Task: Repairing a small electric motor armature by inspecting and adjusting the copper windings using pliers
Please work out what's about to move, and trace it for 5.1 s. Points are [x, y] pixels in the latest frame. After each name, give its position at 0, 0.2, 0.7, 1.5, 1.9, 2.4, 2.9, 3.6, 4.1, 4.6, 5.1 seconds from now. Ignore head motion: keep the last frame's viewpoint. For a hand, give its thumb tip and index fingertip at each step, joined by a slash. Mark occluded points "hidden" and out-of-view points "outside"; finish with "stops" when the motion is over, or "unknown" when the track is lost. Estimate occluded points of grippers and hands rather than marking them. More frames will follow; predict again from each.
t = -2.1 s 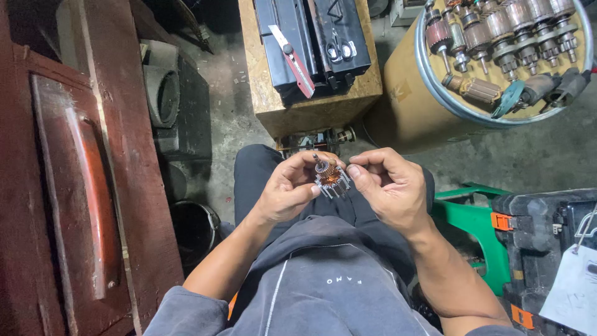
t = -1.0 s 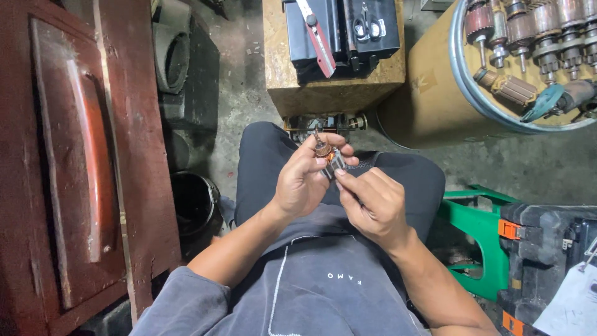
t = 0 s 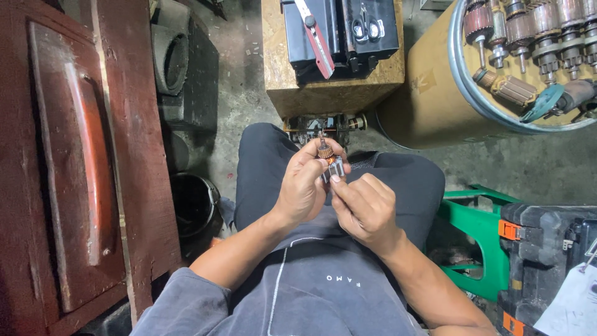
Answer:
small motor armature with copper windings: [331, 166] [331, 167] [334, 163] [330, 166] [339, 162] [340, 162] [340, 159] [344, 158] [346, 155] [345, 152] [334, 144]
left hand: [329, 163]/[342, 149] [330, 164]/[342, 151] [326, 159]/[343, 141] [327, 161]/[339, 149] [330, 164]/[348, 138] [332, 163]/[347, 136] [331, 163]/[343, 137] [336, 160]/[348, 134] [338, 159]/[340, 131] [334, 158]/[348, 128] [321, 147]/[343, 119]
right hand: [332, 187]/[330, 182] [331, 188]/[331, 183] [339, 180]/[336, 176] [332, 185]/[329, 182] [348, 174]/[347, 170] [354, 174]/[354, 170] [353, 176]/[353, 172] [343, 188]/[358, 172] [356, 184]/[364, 170] [352, 188]/[362, 169] [356, 191]/[355, 174]

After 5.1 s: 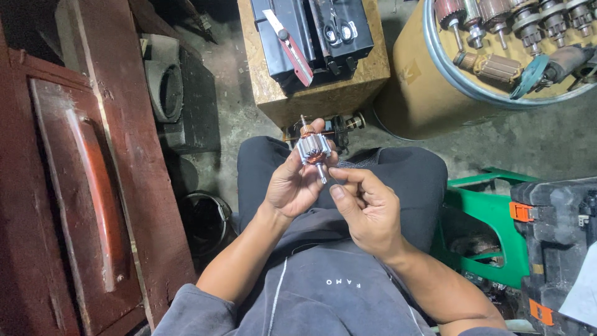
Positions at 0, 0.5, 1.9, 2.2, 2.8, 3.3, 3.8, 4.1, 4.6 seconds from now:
left hand: [300, 152]/[320, 122] [298, 150]/[316, 121] [304, 149]/[323, 124] [303, 149]/[324, 124] [308, 153]/[326, 131] [315, 154]/[327, 132] [316, 154]/[323, 137] [304, 145]/[314, 133] [300, 143]/[308, 131]
right hand: [336, 190]/[333, 174] [341, 181]/[337, 169] [343, 169]/[339, 152] [342, 168]/[338, 152] [344, 166]/[335, 150] [347, 165]/[331, 154] [342, 168]/[325, 159] [315, 191]/[338, 172] [337, 176]/[333, 172]

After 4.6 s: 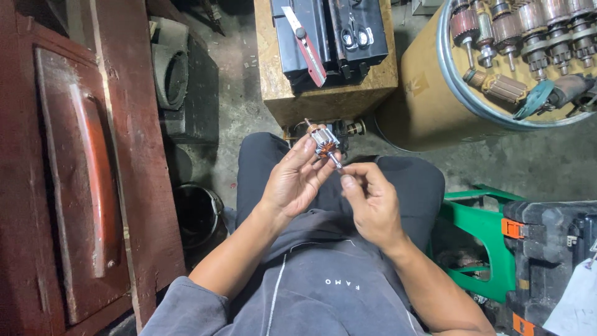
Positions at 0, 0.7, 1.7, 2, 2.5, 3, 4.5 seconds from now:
small motor armature with copper windings: [325, 142] [338, 162] [341, 166] [340, 166] [345, 174] [340, 177] [326, 158]
left hand: [313, 141]/[320, 130] [338, 156]/[339, 150] [346, 178]/[335, 140] [342, 179]/[336, 141] [342, 186]/[347, 151] [334, 193]/[341, 159] [312, 166]/[331, 136]
right hand: [347, 177]/[343, 173] [350, 153]/[346, 153] [355, 150]/[352, 148] [354, 154]/[353, 152] [367, 156]/[367, 152] [364, 160]/[365, 155] [358, 178]/[352, 172]

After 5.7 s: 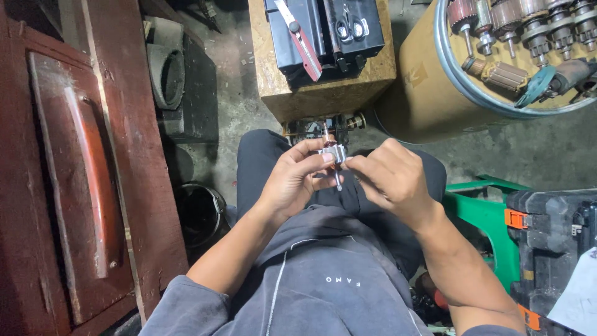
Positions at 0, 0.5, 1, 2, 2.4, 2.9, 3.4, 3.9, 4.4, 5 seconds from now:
small motor armature with copper windings: [333, 156] [336, 161] [340, 165] [340, 176] [340, 175] [337, 176] [326, 154] [327, 151] [329, 153] [333, 162]
left hand: [334, 155]/[333, 143] [342, 165]/[338, 146] [340, 176]/[334, 141] [336, 195]/[347, 160] [331, 194]/[341, 158] [329, 191]/[338, 160] [313, 165]/[331, 137] [313, 160]/[332, 138] [323, 154]/[325, 142] [339, 163]/[333, 149]
right hand: [353, 162]/[346, 160] [351, 149]/[353, 149] [356, 151]/[357, 151] [366, 156]/[370, 151] [365, 160]/[369, 156] [362, 163]/[366, 158] [352, 177]/[351, 166] [351, 176]/[347, 166] [349, 169]/[340, 166] [348, 153]/[348, 156]

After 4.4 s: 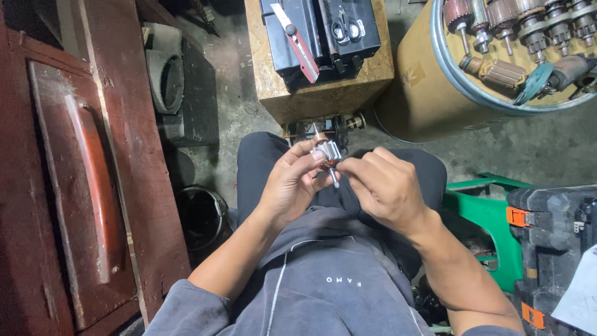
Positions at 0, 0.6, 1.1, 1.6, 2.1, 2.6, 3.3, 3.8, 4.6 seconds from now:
small motor armature with copper windings: [326, 153] [331, 162] [334, 164] [336, 170] [331, 172] [321, 150] [325, 155] [332, 165] [335, 171]
left hand: [321, 155]/[323, 142] [337, 163]/[331, 150] [338, 175]/[331, 142] [331, 181]/[336, 152] [322, 183]/[331, 148] [308, 160]/[324, 129] [325, 155]/[321, 144] [338, 168]/[331, 148] [330, 184]/[335, 156]
right hand: [347, 169]/[338, 166] [345, 153]/[345, 156] [351, 149]/[352, 150] [355, 152]/[362, 150] [352, 159]/[356, 154] [348, 172]/[344, 165] [347, 171]/[338, 166] [346, 154]/[348, 155] [357, 157]/[363, 152]

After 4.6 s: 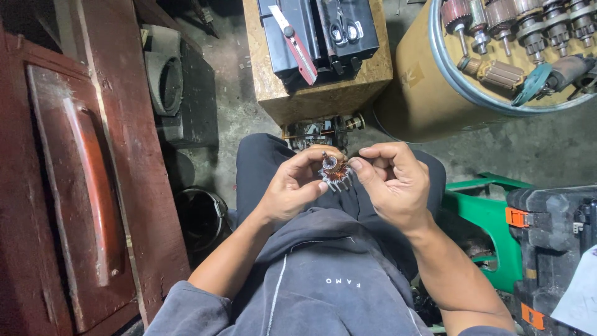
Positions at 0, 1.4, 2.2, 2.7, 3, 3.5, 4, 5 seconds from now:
small motor armature with copper windings: [335, 172] [324, 176] [317, 174] [324, 168] [329, 161] [332, 154] [330, 155] [337, 169]
left hand: [330, 185]/[335, 157] [312, 182]/[330, 154] [305, 170]/[334, 150] [311, 171]/[340, 147] [317, 166]/[340, 138] [321, 161]/[338, 136] [328, 156]/[328, 140] [341, 173]/[339, 152]
right hand: [357, 158]/[362, 153] [344, 179]/[342, 174] [332, 190]/[329, 183] [340, 185]/[337, 175] [349, 178]/[347, 172] [349, 179]/[348, 170] [350, 175]/[344, 168] [346, 150]/[354, 149]

